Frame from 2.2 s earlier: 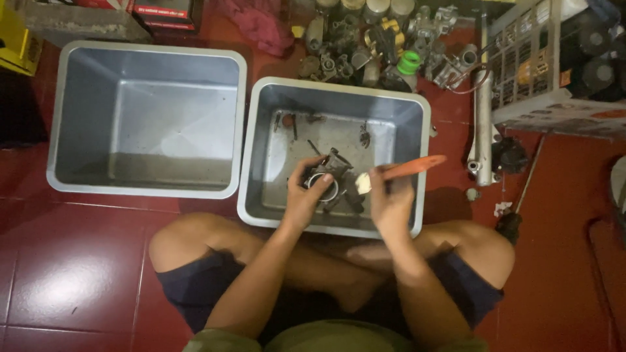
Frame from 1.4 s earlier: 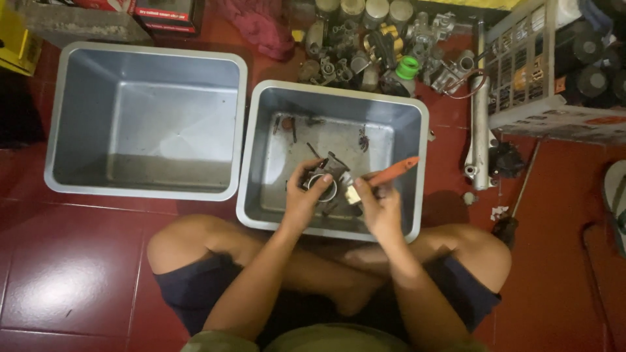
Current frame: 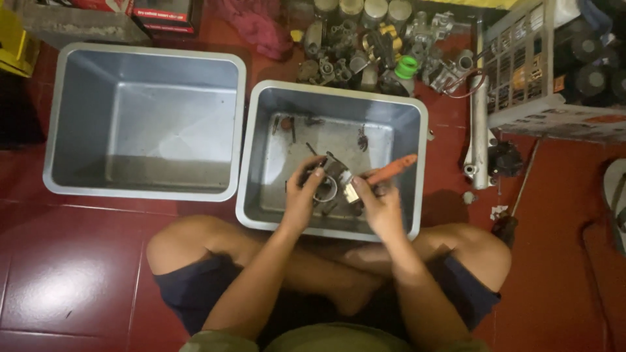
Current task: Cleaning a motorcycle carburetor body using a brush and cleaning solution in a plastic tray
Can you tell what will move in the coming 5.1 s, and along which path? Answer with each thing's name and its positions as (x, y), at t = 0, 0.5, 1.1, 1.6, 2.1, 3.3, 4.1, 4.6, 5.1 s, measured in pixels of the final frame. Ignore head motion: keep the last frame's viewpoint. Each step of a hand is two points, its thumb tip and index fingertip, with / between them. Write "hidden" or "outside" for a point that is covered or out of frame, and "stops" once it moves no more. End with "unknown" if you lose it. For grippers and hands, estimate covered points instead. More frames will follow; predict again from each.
orange-handled paintbrush: (376, 178) (371, 180) (371, 180) (349, 201) (377, 177) (394, 180) (371, 177) (375, 175) (375, 193)
left hand: (324, 169)/(324, 159) (307, 160)/(315, 156) (315, 169)/(318, 160) (310, 168)/(311, 160) (309, 166)/(310, 158) (306, 142)/(315, 158) (321, 174)/(318, 153) (304, 151)/(305, 149) (329, 174)/(333, 159)
right hand: (357, 179)/(359, 181) (353, 182)/(353, 188) (348, 180)/(351, 188) (332, 195)/(339, 197) (350, 180)/(355, 192) (366, 177)/(370, 175) (357, 180)/(356, 184) (365, 173)/(364, 174) (353, 187)/(360, 185)

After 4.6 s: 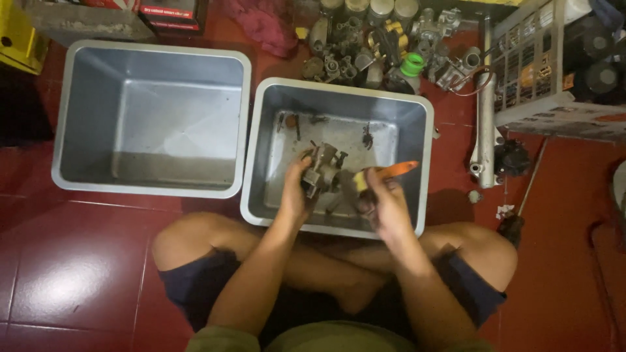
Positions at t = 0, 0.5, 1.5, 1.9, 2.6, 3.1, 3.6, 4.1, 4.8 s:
metal carburetor body: (323, 171) (335, 183) (332, 177) (335, 181) (340, 192) (327, 183) (326, 182) (322, 185) (331, 179)
orange-handled paintbrush: (378, 174) (378, 191) (376, 191) (384, 190) (396, 168) (416, 168) (390, 197) (390, 175) (383, 186)
left hand: (307, 150)/(307, 147) (332, 173)/(336, 158) (339, 190)/(320, 154) (339, 196)/(330, 161) (353, 206)/(348, 186) (324, 173)/(316, 157) (307, 165)/(317, 160) (309, 171)/(319, 177) (324, 161)/(332, 167)
right hand: (368, 172)/(367, 173) (356, 186)/(363, 184) (356, 177)/(362, 176) (356, 182)/(363, 180) (376, 171)/(382, 172) (393, 168)/(393, 168) (364, 187)/(370, 187) (361, 178)/(367, 178) (356, 184)/(362, 182)

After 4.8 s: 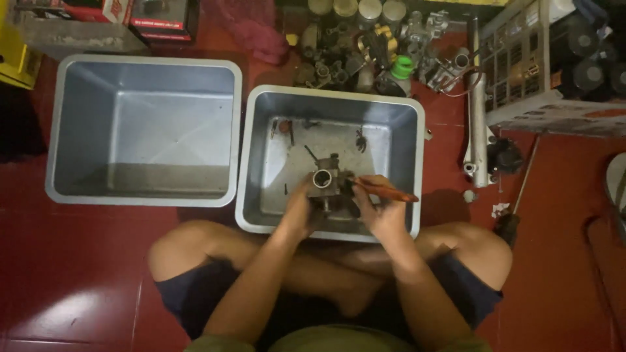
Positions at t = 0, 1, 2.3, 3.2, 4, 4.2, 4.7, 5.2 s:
metal carburetor body: (327, 184) (321, 191) (324, 194) (325, 187) (325, 189) (327, 190) (325, 196) (326, 205)
orange-handled paintbrush: (379, 190) (364, 219) (400, 182) (355, 203) (376, 181) (383, 205) (405, 178) (397, 190)
left hand: (318, 166)/(327, 171) (310, 169)/(328, 174) (308, 159)/(328, 173) (315, 169)/(318, 175) (315, 164)/(329, 172) (313, 170)/(326, 174) (316, 176)/(329, 172) (319, 192)/(334, 184)
right hand: (351, 188)/(357, 186) (344, 211)/(350, 213) (372, 184)/(375, 182) (337, 197)/(344, 199) (358, 178)/(367, 178) (360, 199)/(357, 193) (377, 178)/(382, 175) (366, 191)/(370, 189)

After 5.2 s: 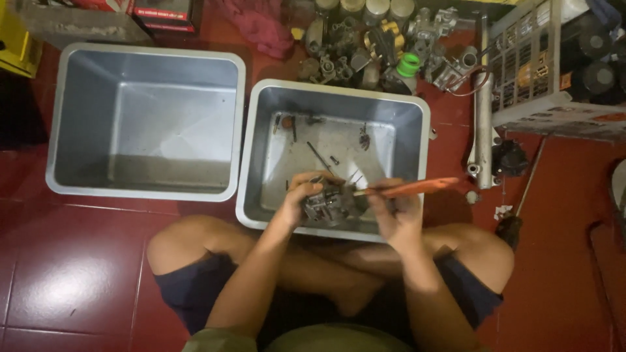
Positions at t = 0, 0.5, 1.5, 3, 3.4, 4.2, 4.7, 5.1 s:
metal carburetor body: (329, 202) (327, 199) (317, 177) stops
orange-handled paintbrush: (401, 190) (400, 178) (380, 181) (361, 200) (368, 193) (382, 186) (365, 198) (368, 192)
left hand: (322, 190)/(338, 182) (319, 184)/(335, 177) (290, 161)/(310, 161) (299, 165)/(326, 169) (292, 162)/(323, 165) (303, 163)/(319, 164) (298, 157)/(302, 166) (304, 160)/(291, 161)
right hand: (370, 190)/(374, 188) (373, 179)/(376, 178) (350, 184)/(355, 184) (335, 202)/(339, 197) (336, 192)/(343, 194) (355, 189)/(364, 187) (336, 193)/(347, 198) (345, 189)/(353, 198)

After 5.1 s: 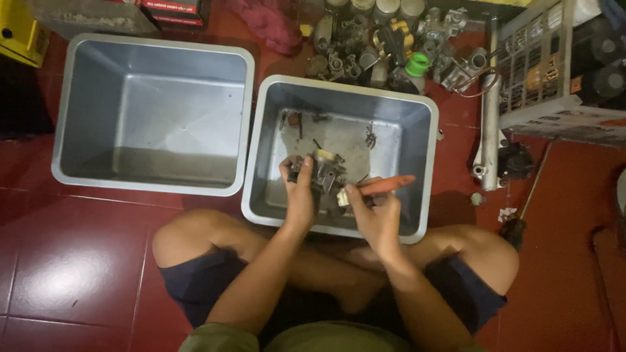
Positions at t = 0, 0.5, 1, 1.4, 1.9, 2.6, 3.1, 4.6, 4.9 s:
orange-handled paintbrush: (371, 189) (350, 201) (354, 203) (348, 201) (345, 219) (348, 216) (351, 207) (353, 204) (373, 190)
left hand: (306, 155)/(293, 156) (307, 154)/(297, 150) (305, 154)/(295, 156) (303, 153)/(294, 155) (302, 152)/(291, 151) (298, 152)/(296, 155) (303, 145)/(293, 148) (300, 148)/(300, 152) (298, 150)/(313, 155)
right hand: (348, 185)/(356, 195) (339, 195)/(338, 188) (349, 189)/(340, 173) (347, 199)/(334, 183) (339, 208)/(329, 194) (348, 218)/(329, 200) (338, 197)/(336, 189) (331, 195)/(339, 195) (350, 185)/(352, 187)

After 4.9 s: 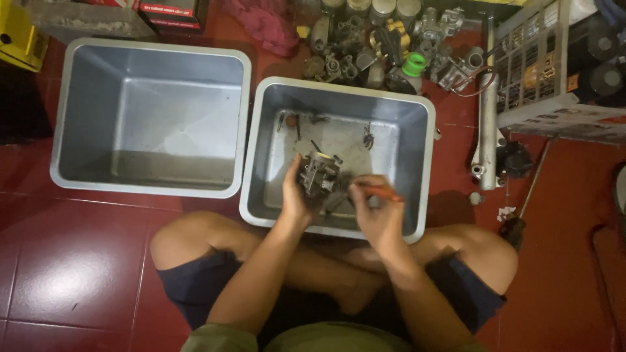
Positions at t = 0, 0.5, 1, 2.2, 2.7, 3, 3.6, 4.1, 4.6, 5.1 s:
metal carburetor body: (318, 175) (314, 180) (321, 183) (313, 184) (315, 180) (315, 179) (303, 181) (311, 184) (312, 188) (315, 190)
orange-handled paintbrush: (373, 190) (362, 202) (382, 187) hidden hidden hidden (377, 190) (371, 190) (363, 186) (372, 182)
left hand: (298, 150)/(313, 155) (294, 160)/(320, 162) (299, 158)/(317, 159) (293, 156)/(307, 162) (293, 161)/(307, 160) (292, 158)/(308, 159) (283, 165)/(302, 163) (291, 167)/(307, 166) (294, 168)/(308, 171) (295, 171)/(313, 171)
right hand: (349, 185)/(352, 187) (333, 196)/(340, 203) (354, 183)/(363, 190) (430, 203)/(460, 184) (475, 281)/(492, 263) unknown

